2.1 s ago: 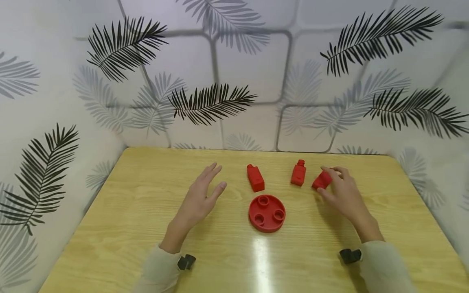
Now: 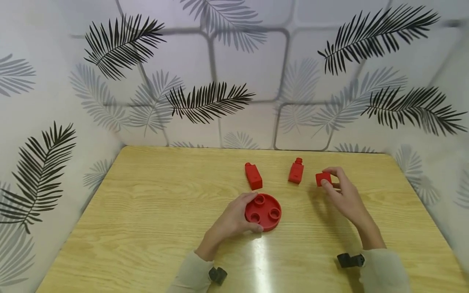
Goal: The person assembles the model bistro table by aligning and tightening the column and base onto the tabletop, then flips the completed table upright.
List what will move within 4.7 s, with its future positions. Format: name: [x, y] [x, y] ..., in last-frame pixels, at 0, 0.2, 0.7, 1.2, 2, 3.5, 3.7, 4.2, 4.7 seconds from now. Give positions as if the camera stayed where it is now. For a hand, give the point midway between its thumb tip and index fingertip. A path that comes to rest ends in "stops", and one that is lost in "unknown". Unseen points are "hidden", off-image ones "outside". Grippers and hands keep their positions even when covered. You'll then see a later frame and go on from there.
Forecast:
red round stool seat with three sockets: [262, 212] [262, 213] [259, 210] [253, 209] stops
red square leg with threaded tip: [323, 179] [323, 178] [318, 176] [301, 183] [280, 194] [271, 206] [270, 207] [268, 208] [266, 208]
left hand: [260, 206] [260, 205] [256, 204] [251, 203] stops
right hand: [316, 173] [318, 170] [316, 169] [302, 175] [282, 186] [269, 198] [269, 199] [271, 200] [265, 202]

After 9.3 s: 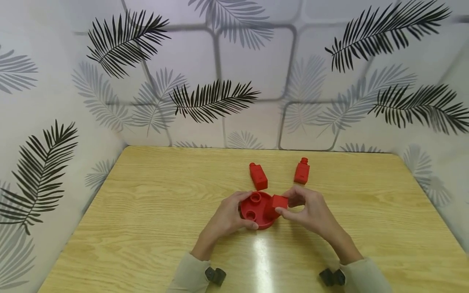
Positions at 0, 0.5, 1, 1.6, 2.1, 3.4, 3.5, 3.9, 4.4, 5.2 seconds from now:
red square leg with threaded tip: [276, 206] [277, 206] [276, 207] [277, 206] [277, 206] [267, 207] [266, 207] [258, 209] [255, 207] [248, 199]
red square leg with threaded tip: [302, 171] [302, 171] [302, 171] [302, 171] [301, 172] [316, 172] [315, 174] [308, 179] [303, 183] [287, 185]
left hand: [256, 203] [256, 203] [264, 198] [279, 199] [279, 198] [270, 201] [268, 202] [260, 202] [262, 202] [249, 193]
right hand: [277, 201] [279, 197] [298, 176] [297, 170] [297, 171] [312, 165] [309, 167] [304, 173] [299, 176] [288, 179]

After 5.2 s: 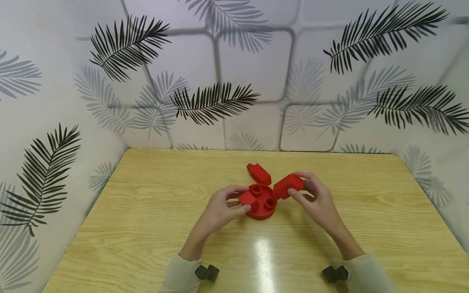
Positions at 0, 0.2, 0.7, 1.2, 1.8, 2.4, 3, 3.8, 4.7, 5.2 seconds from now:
red square leg with threaded tip: [287, 186] [283, 190] [280, 195] [277, 198] [277, 200] [274, 201] [271, 202] [269, 201] [270, 197] [271, 196]
right hand: [288, 180] [284, 183] [279, 188] [275, 191] [275, 193] [277, 196] [270, 196] [269, 193] [263, 189] [270, 187]

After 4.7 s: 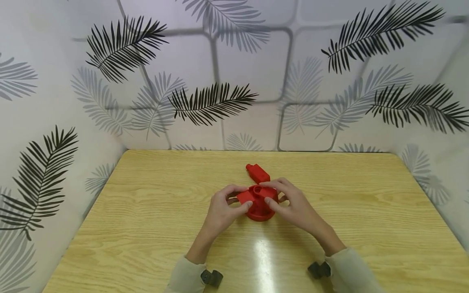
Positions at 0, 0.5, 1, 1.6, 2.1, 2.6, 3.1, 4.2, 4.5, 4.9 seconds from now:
left hand: [249, 192] [250, 192] [250, 192] [250, 192] [250, 192] [250, 192] [250, 193] [249, 193] [250, 190] [266, 196]
right hand: [262, 189] [269, 187] [275, 189] [275, 190] [278, 194] [275, 195] [274, 195] [274, 194] [277, 189] [285, 179]

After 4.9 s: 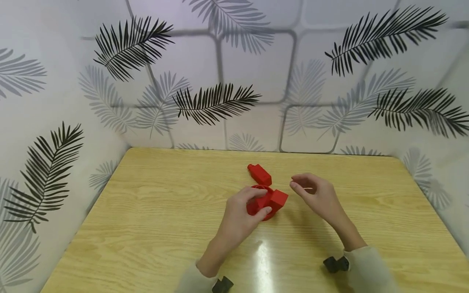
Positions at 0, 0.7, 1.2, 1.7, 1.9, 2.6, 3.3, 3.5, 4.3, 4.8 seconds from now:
red square leg with threaded tip: [251, 201] [248, 199] [248, 197] [247, 197] [247, 195] [251, 184] [256, 180] [257, 180] stops
red square leg with threaded tip: [276, 201] [276, 202] [277, 202] [278, 202] [276, 203] [269, 206] [259, 204] [256, 202] [250, 200] [249, 199]
red square leg with threaded tip: [259, 174] [259, 174] [259, 174] [259, 173] [260, 174] [279, 171] [287, 173] [291, 178] [286, 190] [283, 194]
left hand: [267, 196] [278, 195] [279, 195] [278, 197] [278, 198] [268, 199] [263, 197] [258, 195] [251, 192] [249, 192]
right hand: [287, 179] [272, 173] [265, 173] [262, 175] [265, 174] [282, 168] [295, 168] [298, 172] [290, 181] [284, 184]

